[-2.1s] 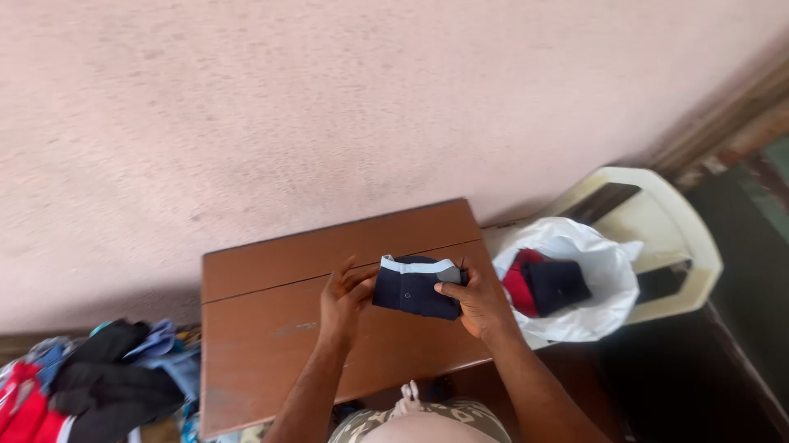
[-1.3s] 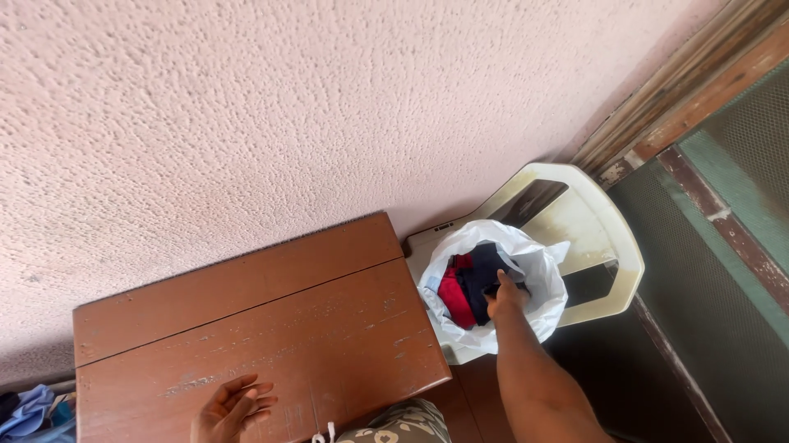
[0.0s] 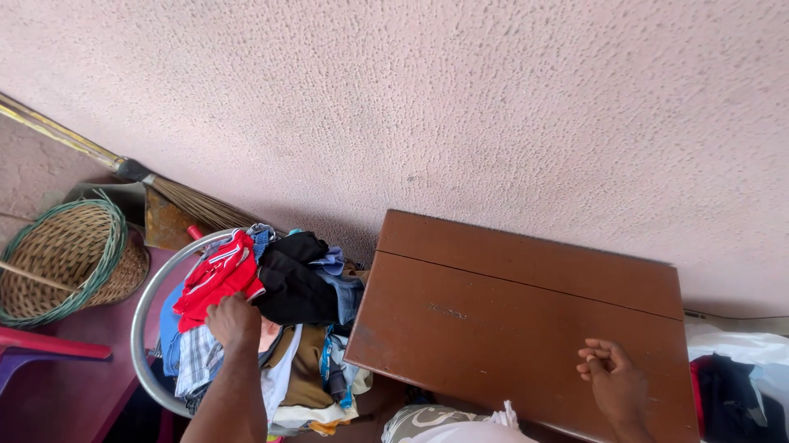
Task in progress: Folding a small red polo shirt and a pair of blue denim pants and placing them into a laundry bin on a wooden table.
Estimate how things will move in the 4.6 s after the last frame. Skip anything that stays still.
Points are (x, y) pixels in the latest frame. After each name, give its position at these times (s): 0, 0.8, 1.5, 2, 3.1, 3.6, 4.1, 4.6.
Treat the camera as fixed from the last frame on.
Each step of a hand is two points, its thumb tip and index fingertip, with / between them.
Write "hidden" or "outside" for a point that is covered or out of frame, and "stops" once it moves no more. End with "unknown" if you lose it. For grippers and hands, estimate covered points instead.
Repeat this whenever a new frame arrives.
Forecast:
small red polo shirt with white stripes: (219, 281) (525, 319) (545, 340) (573, 354) (576, 381) (565, 368) (559, 365) (583, 363)
left hand: (245, 304)/(243, 300) (461, 231)/(473, 227) (500, 361)/(503, 354) (538, 317)/(539, 318) (566, 358)/(555, 320) (551, 350)/(543, 325) (532, 306)/(541, 301) (541, 313)/(521, 311)
right hand: (593, 354)/(589, 342) (528, 335)/(531, 320) (544, 360)/(553, 342) (545, 353)/(558, 319) (577, 330)/(565, 318) (558, 326)/(556, 306) (556, 316)/(547, 305) (550, 331)/(556, 299)

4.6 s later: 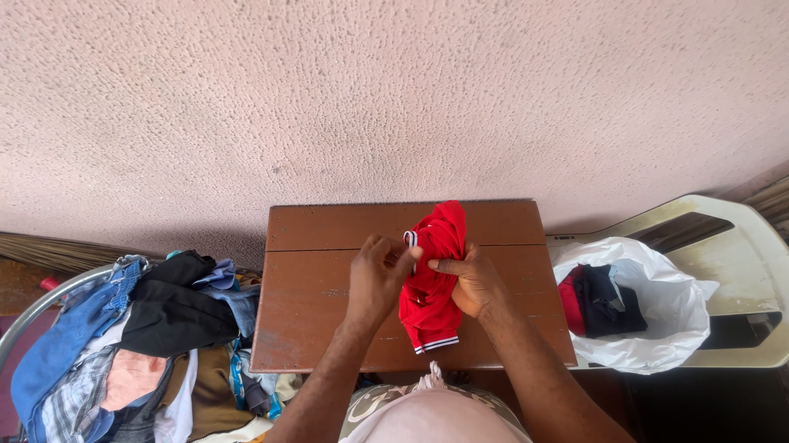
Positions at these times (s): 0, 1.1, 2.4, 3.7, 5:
small red polo shirt with white stripes: (434, 278) (442, 280) (404, 265) (433, 283) (450, 244)
left hand: (418, 251)/(405, 255) (417, 270)/(414, 264) (302, 226)/(296, 238) (428, 296)/(436, 268) (343, 233)/(330, 197)
right hand: (431, 264)/(433, 235) (442, 256)/(443, 228) (486, 237)/(477, 229) (463, 240)/(467, 241) (521, 216)/(534, 173)

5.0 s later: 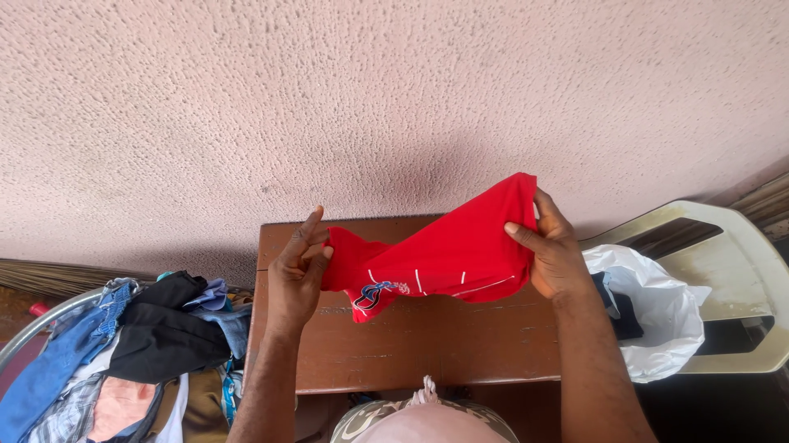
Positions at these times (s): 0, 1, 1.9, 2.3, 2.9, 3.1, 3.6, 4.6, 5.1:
small red polo shirt with white stripes: (438, 256) (427, 302) (425, 297) (413, 293) (432, 276) (441, 283) (428, 297) (410, 252) (408, 267)
left hand: (331, 248)/(318, 212) (403, 289)/(416, 268) (388, 299)/(396, 288) (390, 261)/(367, 263) (380, 268)/(367, 263) (386, 255)/(380, 228) (383, 346)/(390, 338) (304, 235)/(297, 224) (333, 327)/(339, 317)
right hand: (506, 226)/(518, 183) (430, 265)/(427, 257) (442, 273)/(441, 264) (403, 291)/(404, 255) (504, 198)/(502, 198) (532, 201)/(541, 196) (418, 374)/(429, 356) (515, 210)/(510, 203) (525, 295)/(515, 286)

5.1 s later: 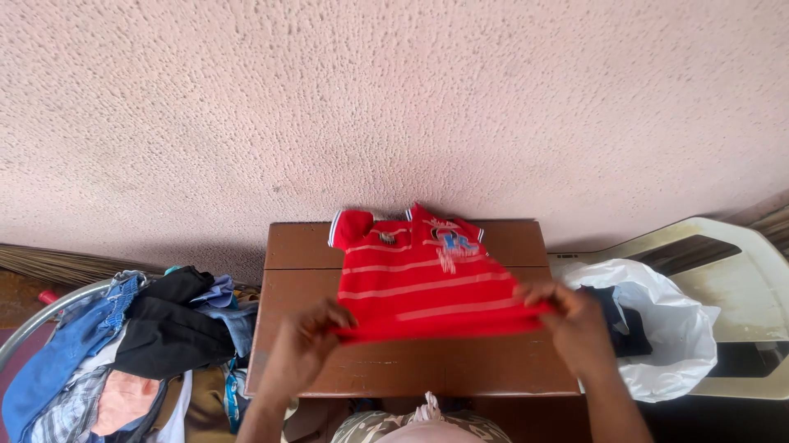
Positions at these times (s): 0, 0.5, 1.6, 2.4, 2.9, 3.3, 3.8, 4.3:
small red polo shirt with white stripes: (419, 281) (420, 322) (426, 324) (426, 332) (424, 333) (424, 334) (417, 331) (420, 328)
left hand: (342, 340)/(348, 330) (374, 352)/(377, 353) (362, 258)/(363, 253) (365, 275)/(365, 275) (361, 280)/(363, 282) (381, 275)/(372, 272) (399, 292)/(390, 295) (404, 301)/(402, 299)
right hand: (538, 314)/(528, 305) (465, 332)/(473, 327) (468, 253)/(479, 258) (473, 262)/(481, 266) (468, 266)/(473, 266) (447, 269)/(449, 261) (413, 297)/(430, 297) (422, 304)/(424, 305)

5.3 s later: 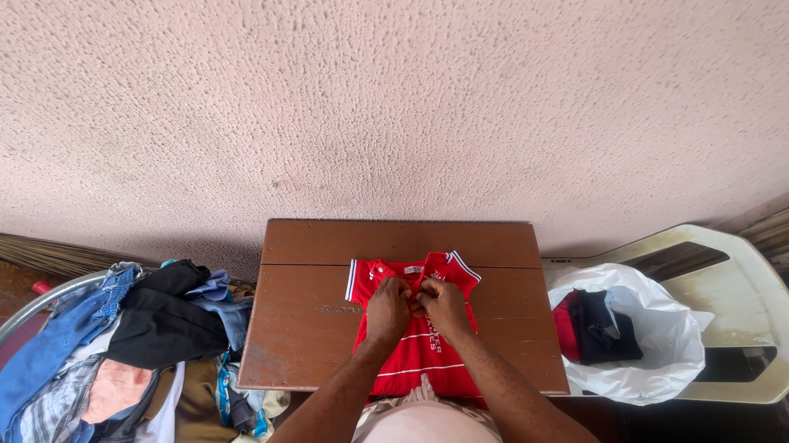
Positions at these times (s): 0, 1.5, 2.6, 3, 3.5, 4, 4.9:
left hand: (407, 291)/(403, 291) (408, 299)/(410, 301) (408, 301)/(404, 300) (417, 306)/(409, 301) (403, 298)/(402, 287) (412, 285)/(400, 285) (409, 286)/(404, 285)
right hand: (421, 294)/(415, 295) (417, 303)/(416, 297) (419, 301)/(419, 299) (416, 291)/(418, 294) (424, 298)/(428, 284) (426, 286)/(424, 289) (420, 290)/(417, 289)

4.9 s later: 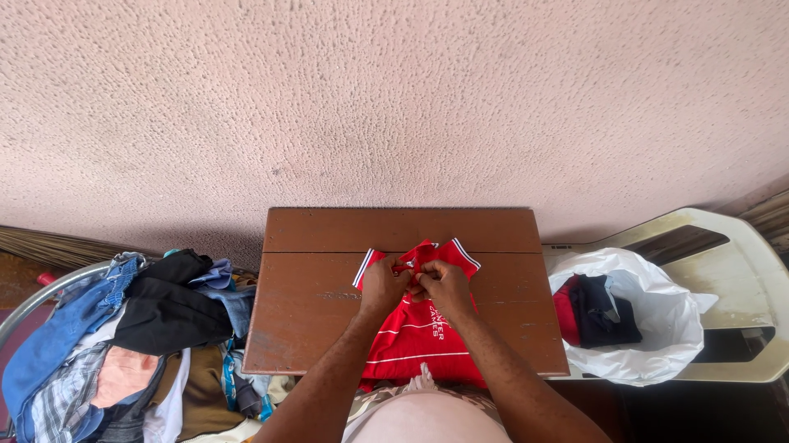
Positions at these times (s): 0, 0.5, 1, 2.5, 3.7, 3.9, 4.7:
small red polo shirt with white stripes: (417, 320) (413, 322) (418, 320) (413, 320) (416, 325) (420, 321) (423, 298)
left hand: (408, 271)/(403, 270) (415, 277)/(408, 279) (413, 283)/(407, 271) (405, 265)/(399, 269) (386, 275)/(392, 272) (380, 297)/(395, 260) (441, 228)/(451, 223)
right hand: (419, 275)/(417, 274) (418, 278)/(418, 279) (424, 271)/(422, 280) (416, 269)/(413, 266) (429, 280)/(434, 272) (439, 263)/(444, 259) (461, 277)/(457, 250)

